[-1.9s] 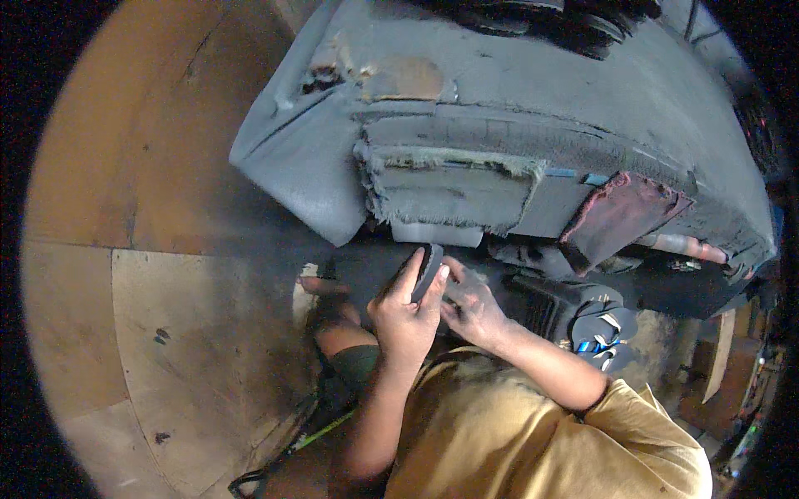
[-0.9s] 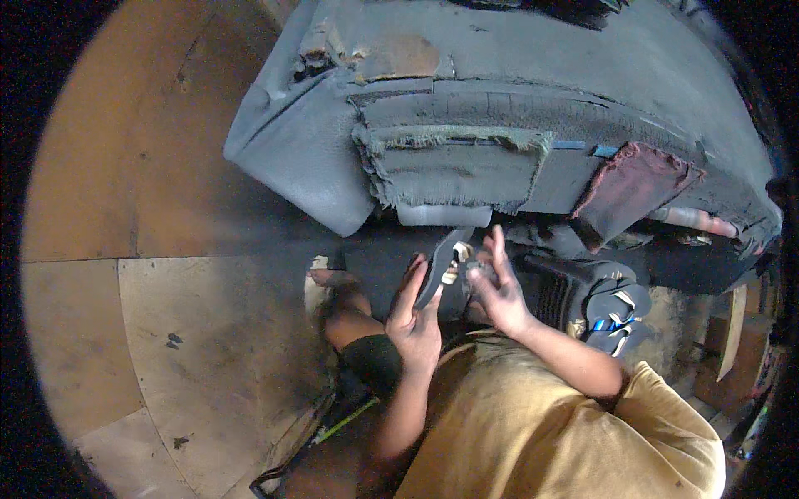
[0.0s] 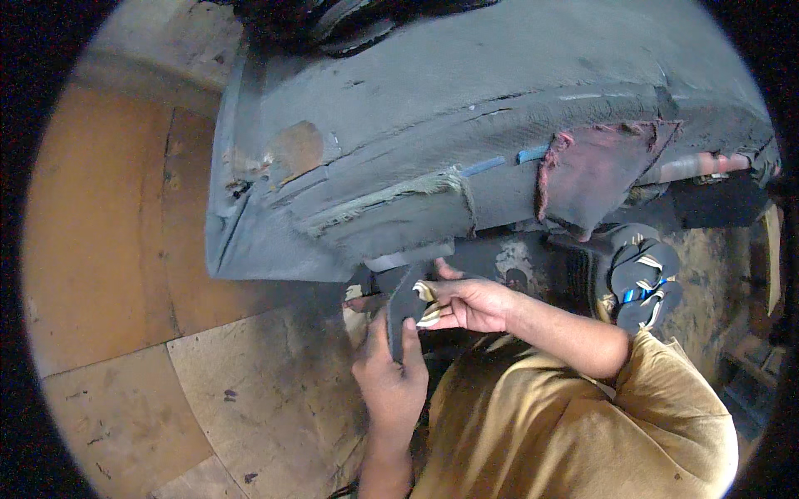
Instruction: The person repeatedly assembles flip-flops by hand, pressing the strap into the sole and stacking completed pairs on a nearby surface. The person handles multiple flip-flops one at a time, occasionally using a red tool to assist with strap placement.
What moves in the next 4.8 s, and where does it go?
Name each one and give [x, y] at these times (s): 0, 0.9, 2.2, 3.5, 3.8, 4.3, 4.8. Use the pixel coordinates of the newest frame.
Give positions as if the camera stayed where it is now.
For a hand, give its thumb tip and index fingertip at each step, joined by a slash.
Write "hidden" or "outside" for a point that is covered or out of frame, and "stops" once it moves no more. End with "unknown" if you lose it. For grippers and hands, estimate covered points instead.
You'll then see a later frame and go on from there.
black flip-flop with cream strap: [404, 303] [425, 281] [449, 332] [454, 327] [462, 313] [429, 285] [420, 299]
left hand: [408, 323]/[395, 305] [428, 304]/[411, 283] [458, 279]/[453, 252] [462, 281]/[458, 258] [473, 329]/[465, 298] [441, 296]/[419, 275] [432, 288]/[425, 289]
right hand: [435, 281]/[424, 277] [447, 260]/[441, 249] [452, 269]/[439, 260] [451, 262]/[445, 254] [457, 305]/[452, 252] [444, 321]/[427, 294] [439, 362]/[424, 313]

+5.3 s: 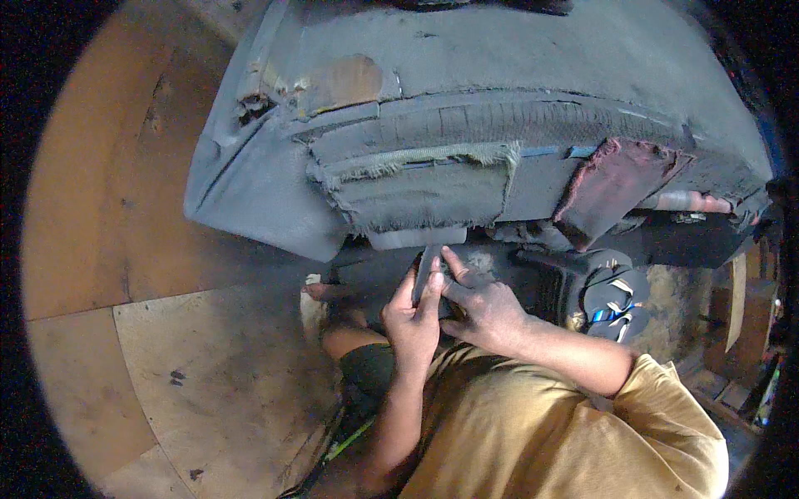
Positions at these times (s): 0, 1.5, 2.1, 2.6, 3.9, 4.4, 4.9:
black flip-flop with cream strap: [427, 274] [401, 306] [463, 264] [414, 326] [409, 334] [453, 309] [466, 261]
left hand: [436, 274]/[432, 261] [387, 370]/[363, 344] [422, 302]/[403, 271] [381, 402]/[370, 396] [414, 407]/[385, 394] [429, 278]/[422, 264] [431, 283]/[421, 267]
right hand: [447, 322]/[435, 272] [437, 360]/[385, 354] [506, 247]/[488, 240] [437, 299]/[422, 271] [430, 287]/[415, 288] [444, 268]/[432, 271] [467, 301]/[451, 265]

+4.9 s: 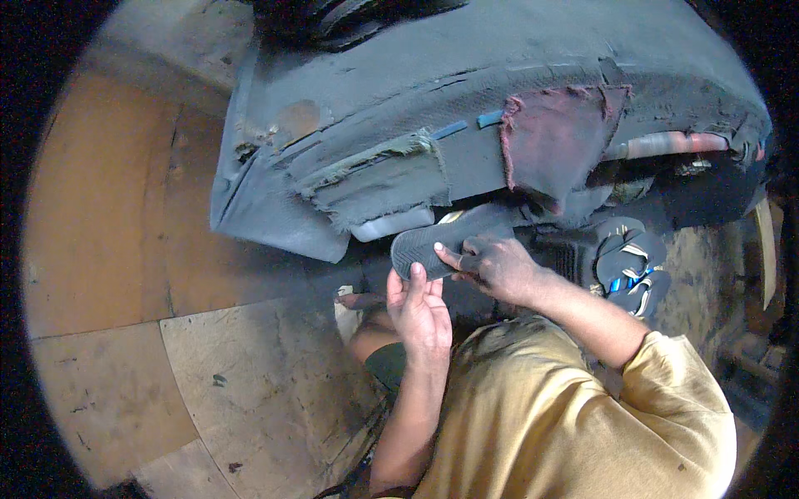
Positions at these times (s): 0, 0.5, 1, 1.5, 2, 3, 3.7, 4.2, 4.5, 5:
black flip-flop with cream strap: [449, 242] [448, 304] [445, 262] [439, 253] [385, 282] [540, 14] stops
black flip-flop with cream strap: hidden hidden hidden hidden hidden hidden hidden [346, 340] [396, 276] [408, 274]
left hand: [417, 264]/[410, 253] [375, 323]/[385, 302] [411, 272]/[404, 257] [396, 262]/[390, 251] [332, 330]/[322, 318] unknown
right hand: [460, 279]/[438, 248] [521, 266]/[490, 276] [452, 300]/[441, 258] [456, 283]/[430, 251] [418, 308]/[372, 292] [595, 199]/[616, 135] [583, 269]/[593, 234] [448, 342]/[426, 284] [430, 311]/[405, 264] [428, 300]/[408, 255]

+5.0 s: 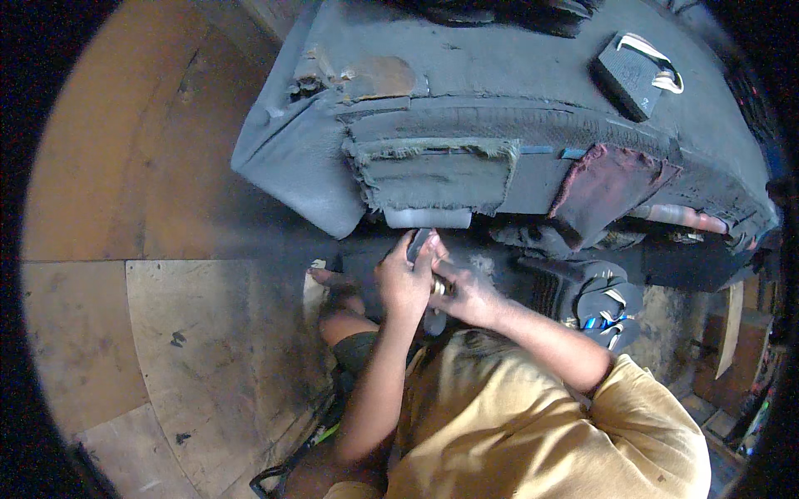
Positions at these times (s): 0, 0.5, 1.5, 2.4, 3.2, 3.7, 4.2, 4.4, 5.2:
black flip-flop with cream strap: [427, 272] [424, 274] [433, 268] [414, 286] [426, 259] [414, 260] [419, 262] [422, 274] [440, 260]
left hand: [430, 244]/[417, 229] [429, 246]/[417, 242] [440, 237]/[429, 235] [421, 310]/[395, 286] [436, 266]/[412, 244] [426, 267]/[405, 247] [431, 262]/[417, 246] [431, 290]/[412, 269] [445, 269]/[428, 240]
right hand: [428, 301]/[419, 250] [430, 308]/[418, 257] [443, 292]/[433, 253] [425, 248]/[415, 238] [421, 296]/[417, 266] [419, 311]/[409, 280] [443, 296]/[426, 266] [447, 299]/[424, 284] [447, 252]/[437, 255]

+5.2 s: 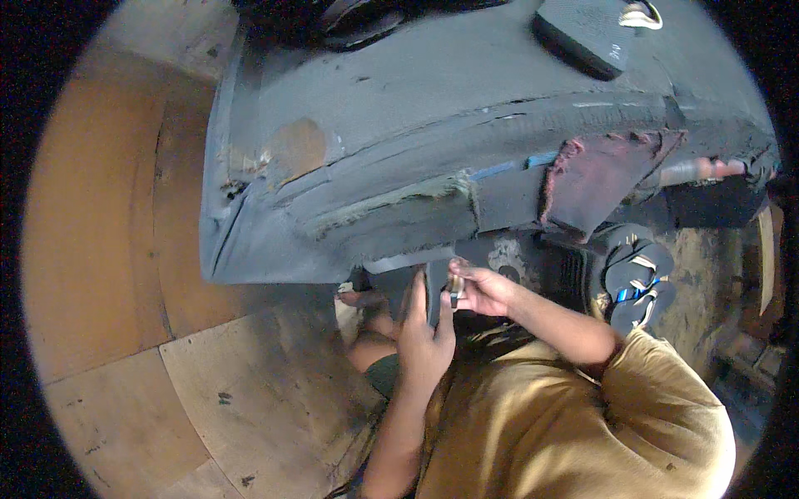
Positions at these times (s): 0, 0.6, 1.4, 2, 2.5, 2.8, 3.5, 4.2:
black flip-flop with cream strap: [436, 291] [414, 333] [411, 312] [424, 294] [424, 336] [429, 334] [427, 327] [429, 284]
left hand: [445, 295]/[423, 269] [413, 384]/[384, 353] [425, 313]/[400, 290] [396, 324]/[388, 308] [425, 376]/[393, 348] [428, 388]/[402, 367] [441, 295]/[434, 279] [436, 289]/[417, 271]
right hand: [453, 265]/[445, 270] [439, 289]/[437, 266] [427, 279]/[413, 289] [455, 264]/[456, 277] [443, 293]/[449, 257] [446, 300]/[438, 260] [441, 341]/[418, 290] [448, 301]/[435, 282]

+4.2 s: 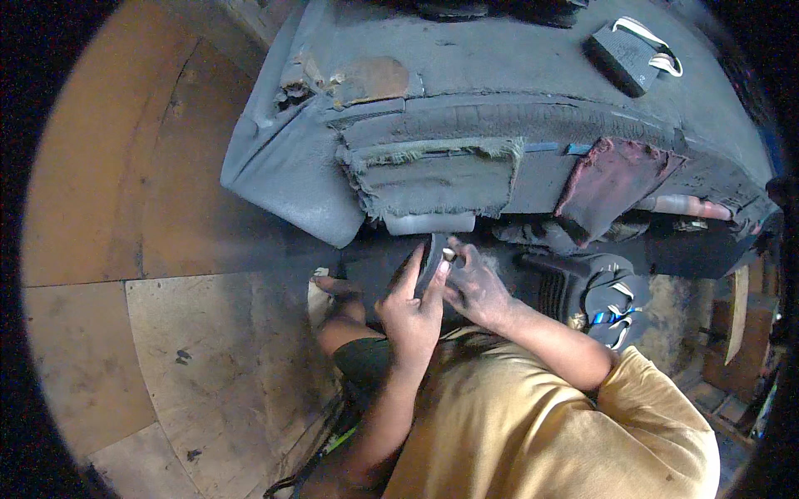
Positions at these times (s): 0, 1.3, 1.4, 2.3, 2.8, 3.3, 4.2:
black flip-flop with cream strap: [431, 264] [444, 285] [444, 265] [419, 268] [445, 259] [426, 279] [436, 263]
left hand: [442, 266]/[424, 248] [443, 272]/[439, 242] [444, 286]/[431, 248] [435, 255]/[415, 249] [447, 256]/[437, 246] [418, 301]/[402, 279] [447, 256]/[428, 251]
right hand: [443, 288]/[435, 266] [449, 303]/[438, 260] [458, 299]/[440, 260] [426, 319]/[419, 291] [466, 283]/[443, 259] [454, 251]/[449, 234] [456, 246]/[446, 254]

